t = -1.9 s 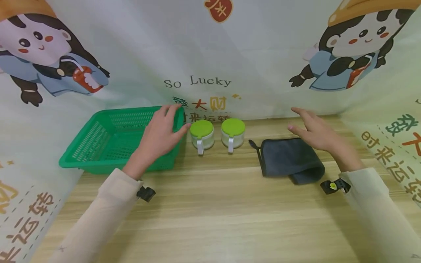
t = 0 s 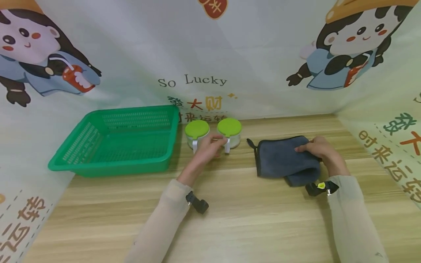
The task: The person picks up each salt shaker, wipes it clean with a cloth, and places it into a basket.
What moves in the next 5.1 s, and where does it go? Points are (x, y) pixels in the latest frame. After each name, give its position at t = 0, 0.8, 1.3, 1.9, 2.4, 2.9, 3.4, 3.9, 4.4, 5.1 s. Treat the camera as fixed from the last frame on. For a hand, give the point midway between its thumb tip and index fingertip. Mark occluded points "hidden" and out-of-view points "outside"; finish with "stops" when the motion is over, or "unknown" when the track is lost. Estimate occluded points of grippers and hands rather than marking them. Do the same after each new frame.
salt shaker with green lid: (230, 132) (229, 132) (230, 135) (229, 136) (230, 127) (233, 121) stops
dark gray cloth: (287, 159) (291, 137) (291, 132) (287, 138) (284, 143) (268, 154) (262, 165) (263, 168) (261, 168) (256, 164)
left hand: (219, 138) (224, 143) (226, 145) (224, 143) (224, 135) (228, 131) stops
right hand: (288, 150) (289, 118) (289, 113) (280, 111) (275, 111) (256, 123) (241, 135) (238, 139) (239, 136) (238, 133)

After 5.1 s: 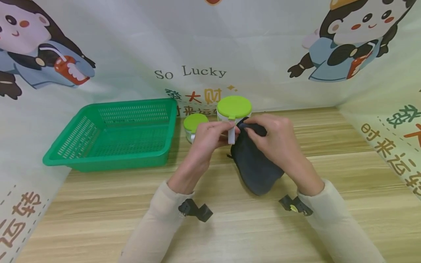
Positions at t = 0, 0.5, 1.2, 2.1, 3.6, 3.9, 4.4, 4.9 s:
dark gray cloth: (257, 159) (258, 160) (258, 156) (264, 155) (258, 132) (255, 143) (258, 140) (257, 138)
right hand: (238, 127) (237, 130) (241, 126) (251, 121) (250, 114) (247, 119) stops

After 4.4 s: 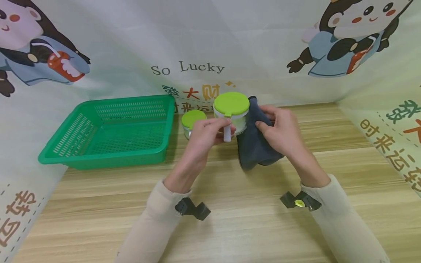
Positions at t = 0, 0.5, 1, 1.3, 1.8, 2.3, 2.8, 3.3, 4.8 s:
dark gray cloth: (257, 137) (256, 135) (255, 136) (256, 140) (256, 138) (259, 128) (257, 131) (258, 135) (258, 123)
left hand: (226, 124) (227, 124) (228, 124) (227, 125) (225, 125) (216, 124) (217, 123) stops
right hand: (248, 116) (248, 116) (248, 116) (245, 117) (246, 116) (247, 102) (245, 107) (245, 109) (248, 102)

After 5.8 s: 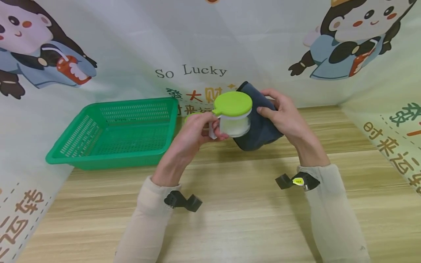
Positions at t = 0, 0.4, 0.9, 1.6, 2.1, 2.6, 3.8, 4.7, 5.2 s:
salt shaker with green lid: (234, 113) (229, 110) (230, 109) (236, 113) (235, 115) (239, 122) (245, 133) (248, 137) (245, 136)
dark gray cloth: (259, 122) (259, 126) (259, 125) (261, 126) (261, 129) (264, 130) (250, 162) (237, 111) (271, 141)
right hand: (248, 105) (248, 106) (248, 106) (249, 105) (249, 106) (245, 107) (242, 122) (239, 115) (247, 115)

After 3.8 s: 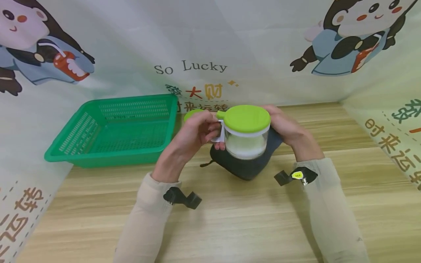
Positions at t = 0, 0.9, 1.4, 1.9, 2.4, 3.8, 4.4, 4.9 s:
salt shaker with green lid: (246, 131) (249, 135) (245, 133) (243, 130) (239, 126) (234, 121) (212, 101) (156, 96)
dark gray cloth: (251, 160) (237, 108) (272, 139) (271, 139) (260, 149) (257, 145) (257, 126) (258, 123)
left hand: (209, 126) (214, 129) (212, 128) (208, 125) (205, 123) (201, 119) (182, 113) (137, 107)
right hand: (242, 119) (240, 113) (247, 112) (245, 112) (238, 118) (240, 113) (254, 99) (255, 102)

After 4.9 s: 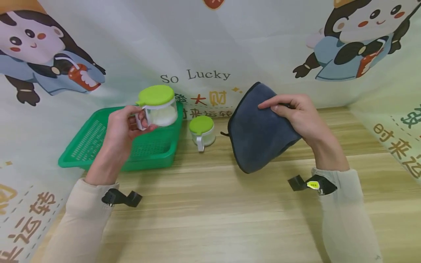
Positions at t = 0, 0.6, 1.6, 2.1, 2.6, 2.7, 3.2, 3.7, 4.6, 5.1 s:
salt shaker with green lid: (159, 105) (122, 119) (127, 130) stops
salt shaker with green lid: (203, 131) (203, 131) (203, 131) (203, 131) (203, 131) (203, 131) (203, 131) (203, 131) (194, 127) (189, 128)
left hand: (144, 114) (119, 115) (123, 134) (125, 139) unknown

